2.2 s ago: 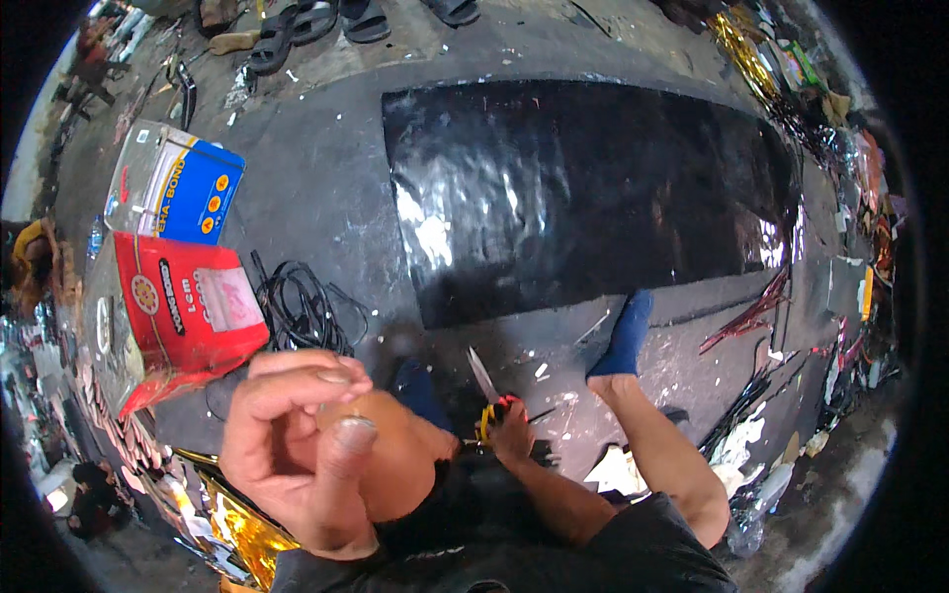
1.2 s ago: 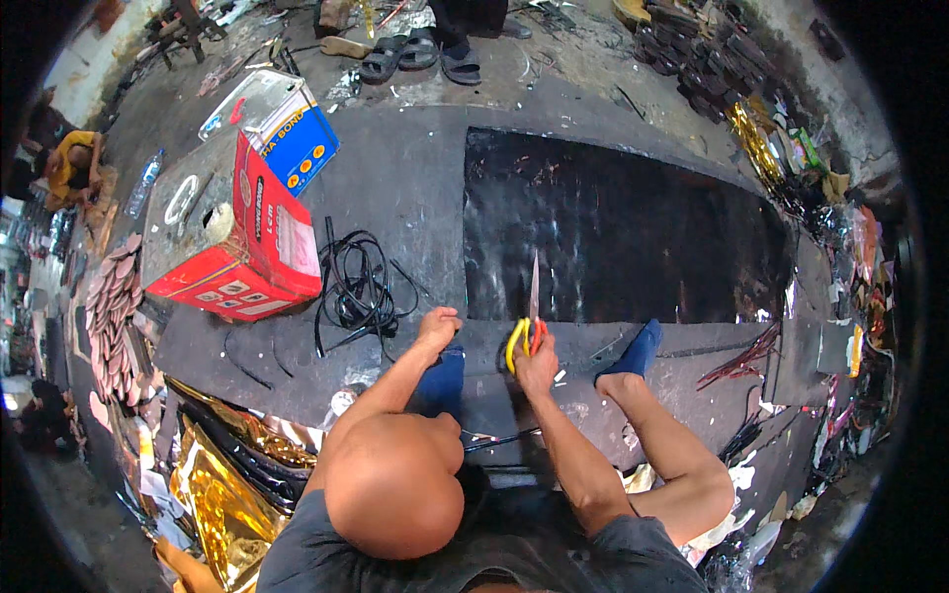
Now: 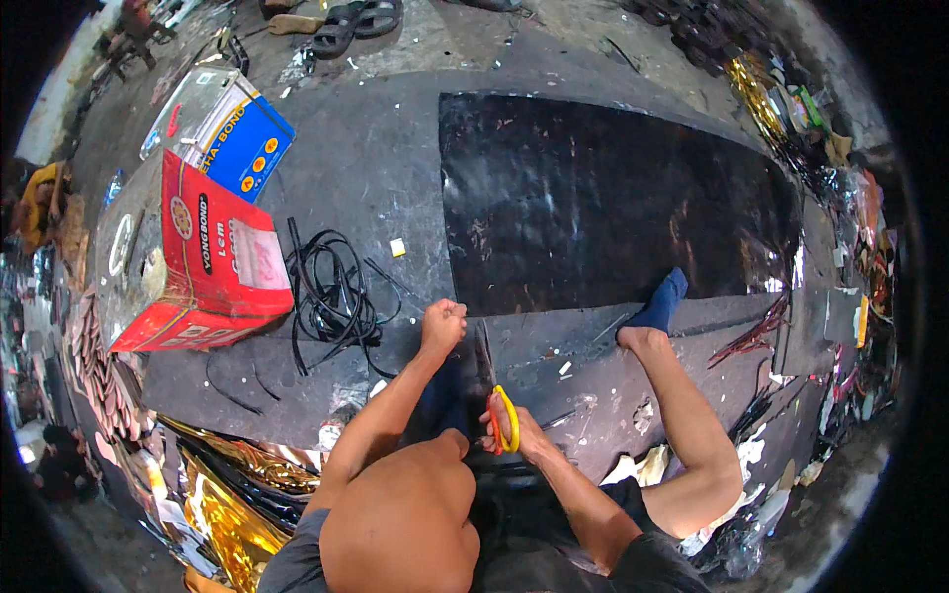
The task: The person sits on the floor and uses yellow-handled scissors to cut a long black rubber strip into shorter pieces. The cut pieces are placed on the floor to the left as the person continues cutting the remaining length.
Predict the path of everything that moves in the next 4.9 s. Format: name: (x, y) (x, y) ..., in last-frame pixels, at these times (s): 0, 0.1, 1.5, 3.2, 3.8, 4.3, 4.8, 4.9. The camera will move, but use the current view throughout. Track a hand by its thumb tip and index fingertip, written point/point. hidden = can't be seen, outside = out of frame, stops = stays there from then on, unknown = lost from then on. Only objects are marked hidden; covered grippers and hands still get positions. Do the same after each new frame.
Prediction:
yellow-handled scissors: (495, 390) (495, 389) (473, 346) (468, 324) (464, 304) (460, 264) (456, 215) (453, 205)
left hand: (463, 308)/(463, 313) (463, 307)/(464, 313) (456, 302)/(454, 307) (453, 303)/(450, 310) (453, 302)/(449, 311) (453, 296)/(447, 310) (450, 307)/(437, 316) (448, 307)/(436, 316)
right hand: (494, 389)/(484, 419) (492, 390)/(482, 420) (467, 352)/(464, 379) (459, 329)/(464, 366) (457, 309)/(463, 346) (453, 265)/(460, 308) (447, 211)/(451, 258) (444, 201)/(451, 249)

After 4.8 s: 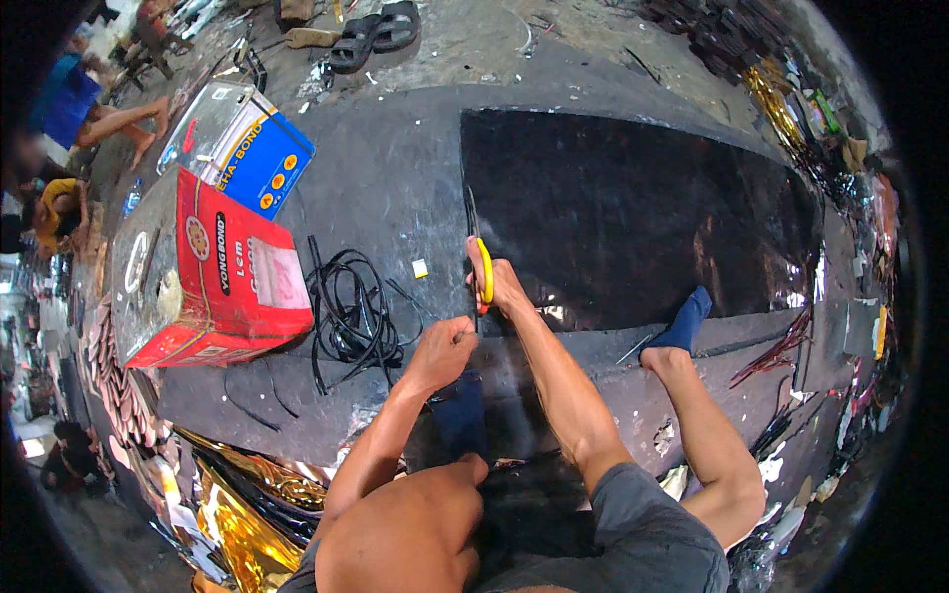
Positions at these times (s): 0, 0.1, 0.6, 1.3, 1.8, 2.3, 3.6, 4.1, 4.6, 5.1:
yellow-handled scissors: (479, 242) (476, 232) (471, 182) (466, 141) (466, 133) (468, 133) (567, 351) (659, 426) (611, 425) (606, 416)
small yellow and silver guide clip: (420, 268) (420, 268) (420, 268) (420, 268) (420, 268) (420, 268) (435, 268) (615, 176) (600, 239) (593, 248)
thin black rubber trimming: (476, 307) (474, 305) (464, 274) (455, 247) (457, 245) (464, 261) hidden hidden hidden hidden
left hand: (472, 337)/(459, 346) (470, 337)/(458, 346) (461, 344)/(454, 351) (451, 361)/(444, 365) (455, 377)/(449, 380) (462, 388)/(456, 391) (440, 277)/(436, 263) (608, 181)/(613, 176) (594, 243)/(602, 231) (591, 248)/(597, 243)
right hand: (470, 238)/(474, 286) (466, 228)/(474, 276) (461, 179)/(470, 223) (456, 133)/(462, 176) (456, 124)/(464, 167) (456, 126)/(468, 166) (559, 366)/(551, 395) (650, 476)/(610, 461) (609, 463)/(584, 455) (595, 451)/(586, 447)

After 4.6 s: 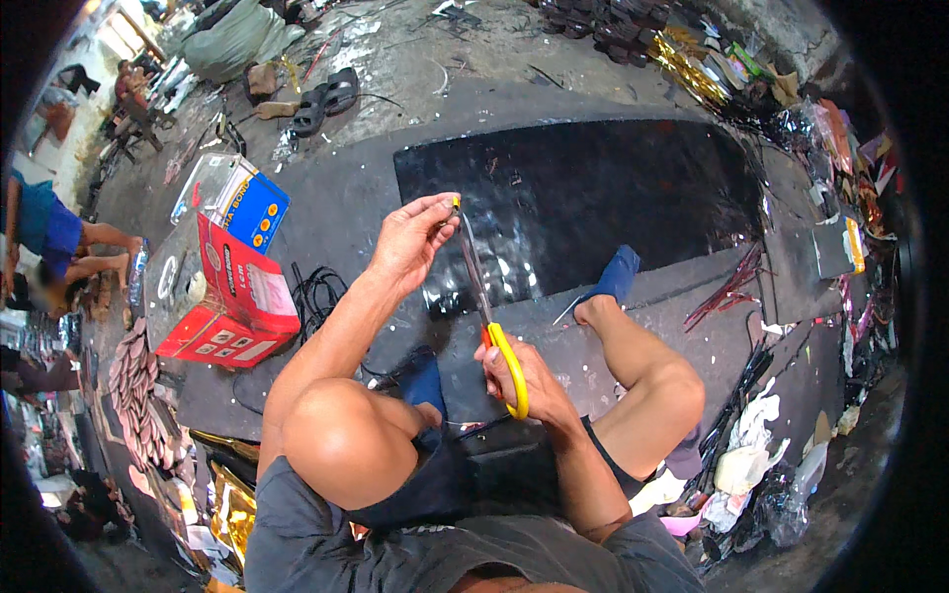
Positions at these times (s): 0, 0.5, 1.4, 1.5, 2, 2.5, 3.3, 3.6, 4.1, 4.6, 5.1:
yellow-handled scissors: (491, 326) (493, 325) (492, 325) (491, 326) (494, 329) (488, 321) (478, 305) (477, 307) (476, 305) (461, 353) (441, 365)
small yellow and silver guide clip: (455, 203) (456, 212) (462, 225) (462, 228) (462, 238) (458, 237) (435, 229) (438, 232) (444, 233) (423, 291) (405, 305)
left hand: (445, 204)/(453, 197) (448, 210)/(457, 208) (458, 214)/(462, 212) (462, 215)/(462, 214) (466, 226)/(463, 229) (457, 227)/(457, 227) (446, 295)/(431, 295) (446, 293)/(420, 291) (427, 283)/(422, 293) (419, 296)/(414, 304) (418, 292)/(415, 301)
right hand: (487, 348)/(487, 363) (481, 348)/(492, 362) (476, 347)/(496, 364) (473, 347)/(495, 364) (479, 343)/(495, 374) (474, 334)/(484, 364) (467, 311)/(471, 339) (470, 312)/(470, 342) (469, 309)/(472, 339) (459, 352)/(461, 385) (439, 359)/(440, 399)

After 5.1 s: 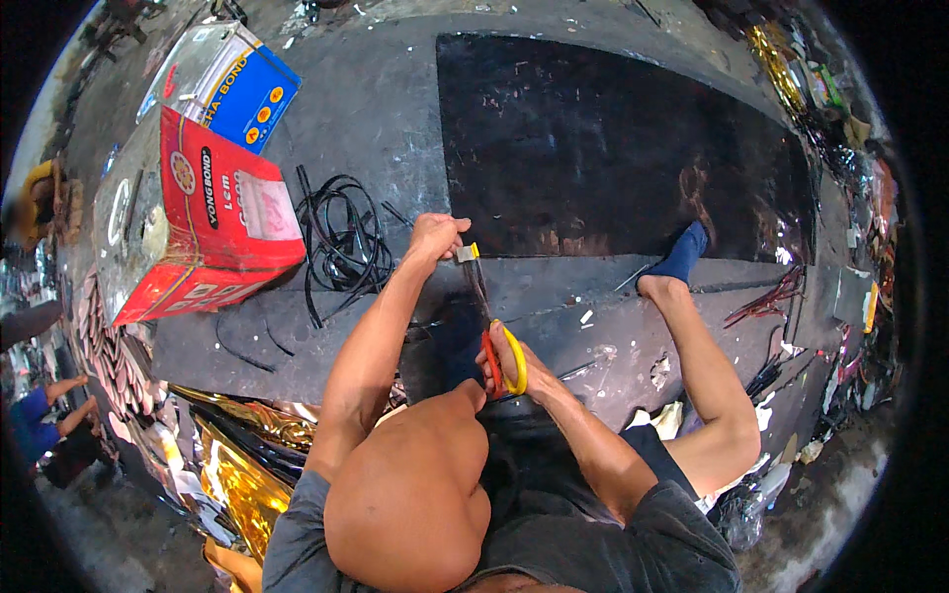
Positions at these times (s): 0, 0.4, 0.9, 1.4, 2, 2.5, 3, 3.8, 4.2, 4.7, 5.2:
yellow-handled scissors: (492, 326) (492, 310) (488, 304) (486, 296) (484, 291) (481, 278) (479, 267) (471, 202) (467, 160) (457, 95) (453, 54)
small yellow and silver guide clip: (469, 252) (472, 238) (468, 237) (465, 227) (465, 224) (462, 213) (460, 205) (453, 148) (449, 112) (443, 58) (440, 21)
black rubber strip: hidden hidden hidden hidden hidden hidden hidden (456, 201) (454, 186) (446, 154) (443, 131)
left hand: (466, 221)/(460, 233) (467, 220)/(461, 232) (473, 239)/(466, 252) (470, 244)/(458, 257) (470, 239)/(464, 254) (471, 234)/(469, 247) (468, 233)/(464, 246) (468, 233)/(463, 249) (468, 232)/(459, 250) (460, 241)/(453, 261) (460, 255)/(452, 278)
right hand: (495, 321)/(482, 365) (492, 308)/(482, 347) (481, 308)/(479, 344) (481, 297)/(479, 335) (475, 293)/(479, 332) (475, 278)/(476, 323) (473, 266)/(475, 313) (466, 196)/(465, 248) (458, 153)/(468, 205) (449, 89)/(458, 133) (440, 40)/(448, 84)

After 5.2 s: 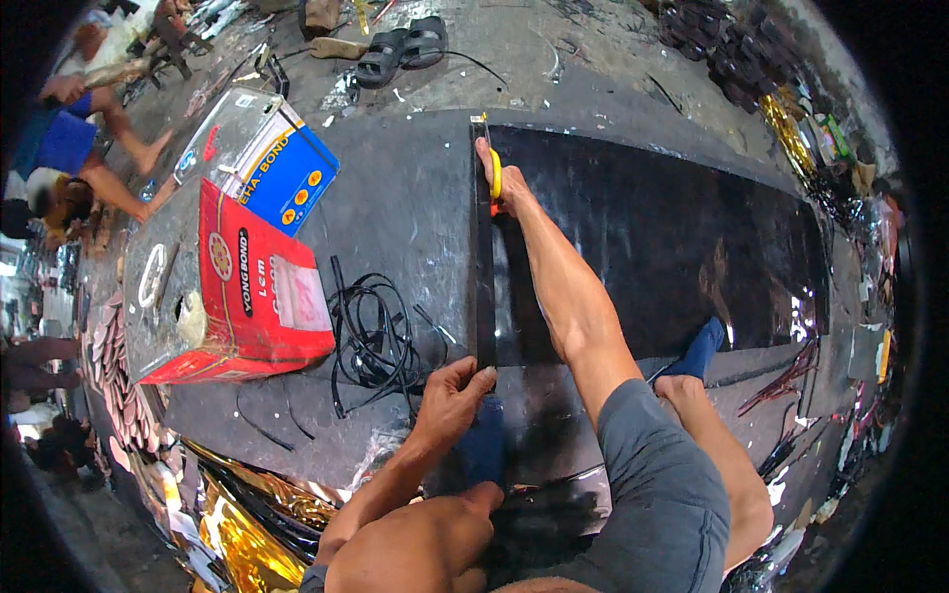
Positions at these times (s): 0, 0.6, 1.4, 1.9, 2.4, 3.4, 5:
yellow-handled scissors: (491, 154) (493, 143) (537, 397) (520, 429) (522, 406) (520, 397) (516, 362)
small yellow and silver guide clip: (479, 119) (483, 102) (529, 332) (502, 361) (511, 342) (506, 333) (502, 305)
black rubber strip: (483, 252) (453, 264) stops
left hand: (491, 371)/(482, 392) (472, 378)/(459, 387) (499, 332)/(494, 341) (500, 330)/(495, 340) (504, 330)/(499, 342) (505, 349)/(497, 361) (506, 350)/(500, 367)
right hand: (479, 141)/(484, 184) (489, 132)/(490, 179) (546, 393)/(524, 430) (526, 427)/(508, 463) (523, 405)/(509, 439) (516, 399)/(509, 433) (514, 362)/(508, 404)

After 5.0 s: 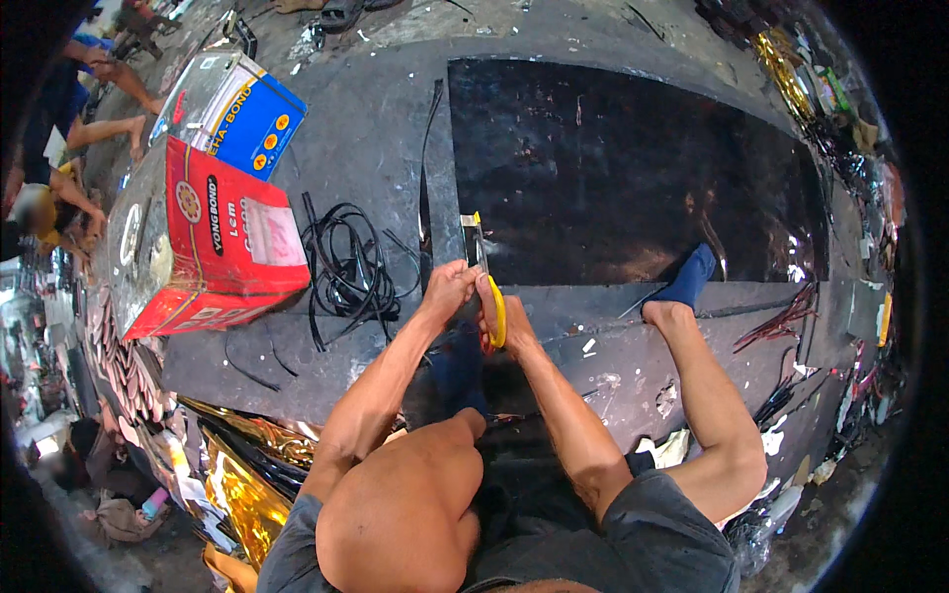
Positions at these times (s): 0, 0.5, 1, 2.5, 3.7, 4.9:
yellow-handled scissors: (488, 277) (484, 231) (474, 154) (465, 65) (515, 361) (509, 322)
small yellow and silver guide clip: (470, 219) (467, 177) (459, 109) (454, 33) (497, 289) (491, 255)
black rubber strip: hidden (470, 229) (466, 200) (444, 168) (433, 185) (433, 185)
left hand: (478, 267)/(472, 284) (480, 261)/(469, 279) (477, 269)/(466, 288) (442, 294)/(435, 313) (485, 248)/(483, 257) (495, 268)/(488, 280)
right hand: (485, 276)/(484, 322) (477, 226)/(477, 273) (466, 146)/(475, 189) (450, 55)/(460, 99) (516, 357)/(502, 394) (503, 322)/(500, 357)

